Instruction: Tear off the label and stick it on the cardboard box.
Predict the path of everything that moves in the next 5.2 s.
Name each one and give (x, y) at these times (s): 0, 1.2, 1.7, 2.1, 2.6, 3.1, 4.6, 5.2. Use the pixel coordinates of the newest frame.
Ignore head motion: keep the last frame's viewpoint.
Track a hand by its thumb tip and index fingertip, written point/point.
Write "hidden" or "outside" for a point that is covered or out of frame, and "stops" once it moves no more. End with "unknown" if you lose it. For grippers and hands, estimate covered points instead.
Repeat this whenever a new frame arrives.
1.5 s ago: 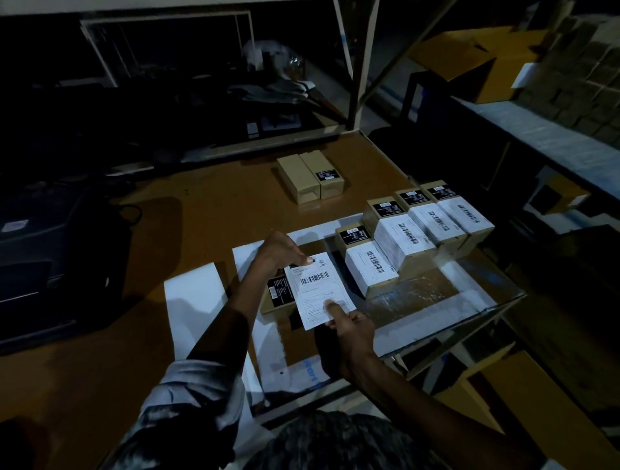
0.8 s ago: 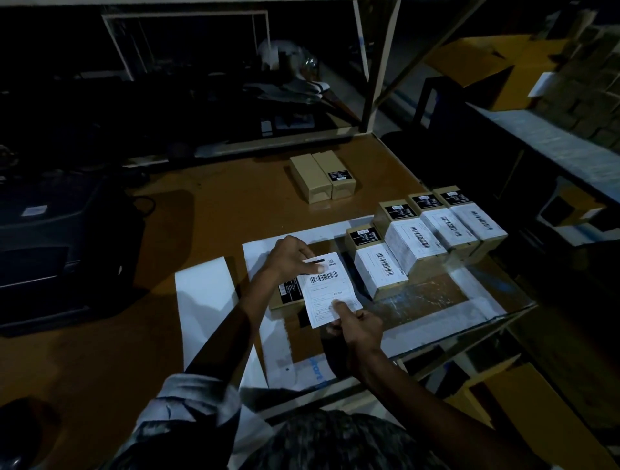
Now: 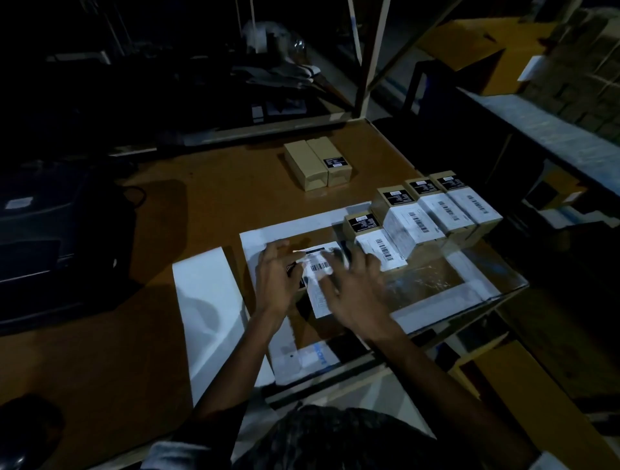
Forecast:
left hand: (298, 264)/(301, 250) (298, 261)/(287, 252) (296, 262)/(294, 257) (298, 263)/(297, 256) (298, 262)/(299, 250) (312, 254)/(312, 260) (309, 258)/(296, 252) (318, 274)/(299, 245)
right hand: (321, 275)/(325, 253) (320, 271)/(330, 245) (314, 292)/(320, 261) (327, 274)/(336, 249) (337, 255)/(328, 234) (320, 261)/(316, 254) (323, 265)/(321, 247) (335, 279)/(328, 251)

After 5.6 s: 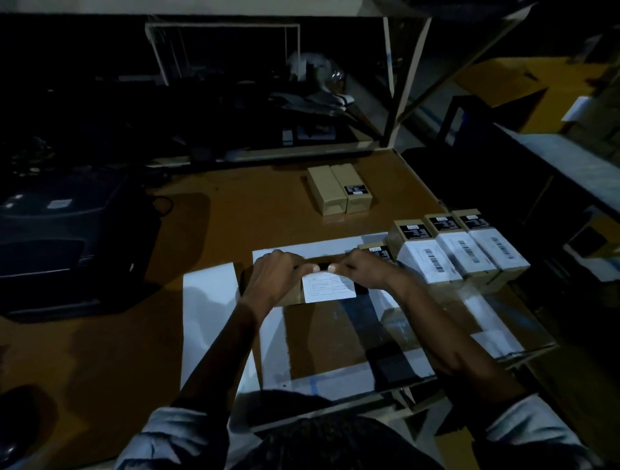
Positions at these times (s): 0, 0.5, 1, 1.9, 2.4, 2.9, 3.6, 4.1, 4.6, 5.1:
white barcode shipping label: (327, 285) (327, 283) (326, 280) (327, 279) (328, 278) (318, 272) (322, 271) (318, 270) (319, 268) (321, 283)
left hand: (315, 263)/(302, 277) (316, 266)/(306, 275) (323, 282)/(313, 266) (328, 282)/(308, 269) (330, 287)/(305, 271) (328, 288)/(310, 256) (322, 285)/(307, 255) (324, 282)/(306, 255) (323, 272)/(308, 254) (322, 300)/(307, 268)
right hand: (329, 267)/(337, 283) (329, 270)/(331, 276) (344, 294)/(328, 273) (331, 292)/(322, 274) (334, 287)/(326, 272) (321, 309)/(329, 257) (323, 297)/(335, 270) (330, 273)/(340, 248) (336, 271)/(346, 248) (330, 273)/(360, 225)

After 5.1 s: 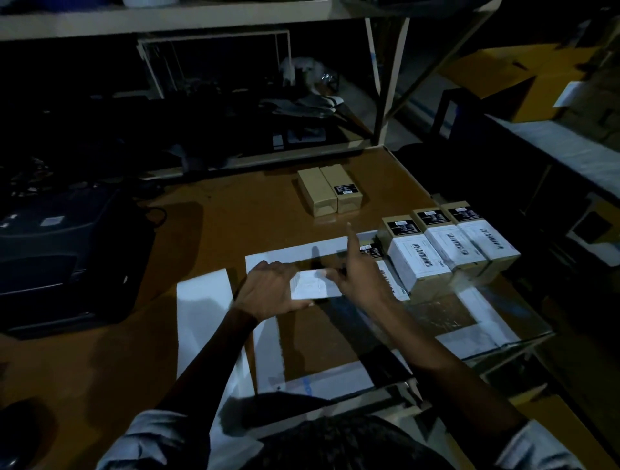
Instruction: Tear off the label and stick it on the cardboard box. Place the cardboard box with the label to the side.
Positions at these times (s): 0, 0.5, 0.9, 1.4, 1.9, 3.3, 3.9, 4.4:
white barcode shipping label: (314, 284) (315, 303) (313, 308) (347, 280) (382, 272) (389, 271) stops
small cardboard box with black sticker: (305, 284) (304, 304) (303, 307) (339, 276) (376, 266) (386, 265) stops
small cardboard box with black sticker: (317, 191) (317, 191) (317, 191) (317, 191) (317, 191) (315, 180) (315, 185) (309, 225)
left hand: (313, 301)/(298, 270) (311, 319)/(294, 281) (288, 332)/(283, 270) (300, 275)/(323, 250) (360, 272)/(354, 260) (316, 200)/(316, 206) (309, 201)/(310, 204) (296, 240)/(297, 241)
right hand: (319, 273)/(346, 225) (318, 321)/(321, 278) (325, 331)/(326, 285) (351, 308)/(372, 268) (372, 300)/(398, 280) (323, 187)/(329, 190) (320, 184)/(323, 187) (323, 220)/(318, 219)

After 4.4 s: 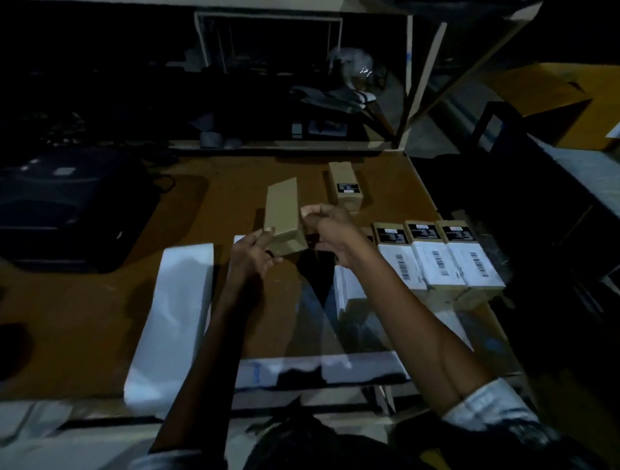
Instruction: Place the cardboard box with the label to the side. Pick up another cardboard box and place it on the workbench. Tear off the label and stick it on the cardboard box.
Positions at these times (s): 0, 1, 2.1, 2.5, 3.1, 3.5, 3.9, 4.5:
small cardboard box with black sticker: (284, 216) (259, 278) (258, 301) (244, 303) (237, 304) stops
long white label backing strip: (174, 320) (174, 320) (174, 320) (174, 320) (190, 332) (185, 307) (185, 263) (195, 291)
left hand: (272, 228)/(275, 229) (244, 313)/(231, 277) (238, 312)/(220, 278) (184, 313)/(179, 298) (147, 332)/(135, 310) (129, 247)/(120, 225) (112, 201)/(94, 155) (81, 213)/(90, 205)
right hand: (302, 214)/(300, 212) (276, 294)/(275, 269) (297, 317)/(300, 270) (251, 313)/(247, 279) (158, 367)/(179, 337) (149, 279)/(162, 244) (152, 116)/(148, 136) (154, 237)/(158, 194)

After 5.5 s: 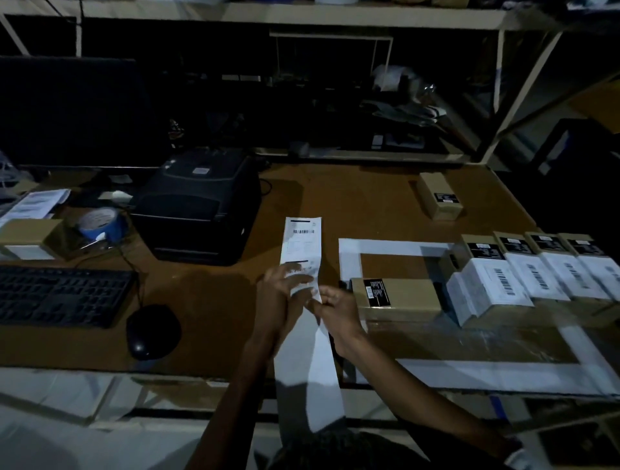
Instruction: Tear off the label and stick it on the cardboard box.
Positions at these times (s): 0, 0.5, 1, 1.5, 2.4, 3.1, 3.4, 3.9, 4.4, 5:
white barcode shipping label: (302, 274) (292, 289) (291, 291) (292, 289) (292, 286) (278, 256) (277, 227) (260, 168) (256, 196) (317, 283)
long white label backing strip: (305, 339) (303, 357) (304, 363) (305, 359) (304, 355) (300, 329) (294, 322) (297, 308) (287, 249) (290, 263)
left hand: (309, 289)/(310, 281) (311, 312)/(306, 298) (309, 308)/(307, 306) (312, 311)/(309, 307) (305, 301)/(304, 304) (267, 226)/(265, 234) (259, 179)/(257, 187) (242, 152)/(243, 162) (217, 199)/(225, 202) (303, 276)/(305, 294)
right hand: (304, 299)/(303, 293) (305, 331)/(303, 309) (305, 331)/(305, 308) (305, 330)/(307, 311) (306, 328)/(307, 310) (304, 329)/(314, 282) (304, 329)/(310, 282) (308, 304)/(310, 262) (306, 131)/(303, 107) (322, 189)/(326, 183)

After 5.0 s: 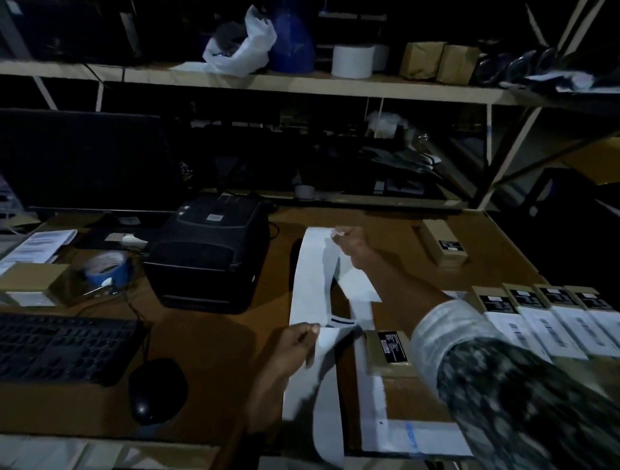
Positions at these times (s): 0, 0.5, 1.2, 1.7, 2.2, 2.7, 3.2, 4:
white barcode shipping label: (331, 336) (330, 300) (339, 262) (366, 258) (392, 306) (408, 336) (452, 330) (424, 349)
long white label backing strip: (310, 320) (312, 348) (312, 348) (317, 349) (328, 364) (353, 336) stops
left hand: (317, 329)/(318, 347) (305, 290)/(310, 289) (318, 277)/(320, 267) (327, 309)/(325, 282) (344, 295)/(348, 298) (417, 302)/(411, 298) (456, 293)/(453, 296) (426, 311)/(420, 312)
right hand: (333, 238)/(336, 231) (359, 277)/(358, 272) (345, 250)/(342, 267) (368, 270)/(379, 249) (395, 319)/(413, 285) (414, 350)/(440, 310) (464, 378)/(464, 375) (432, 372)/(428, 383)

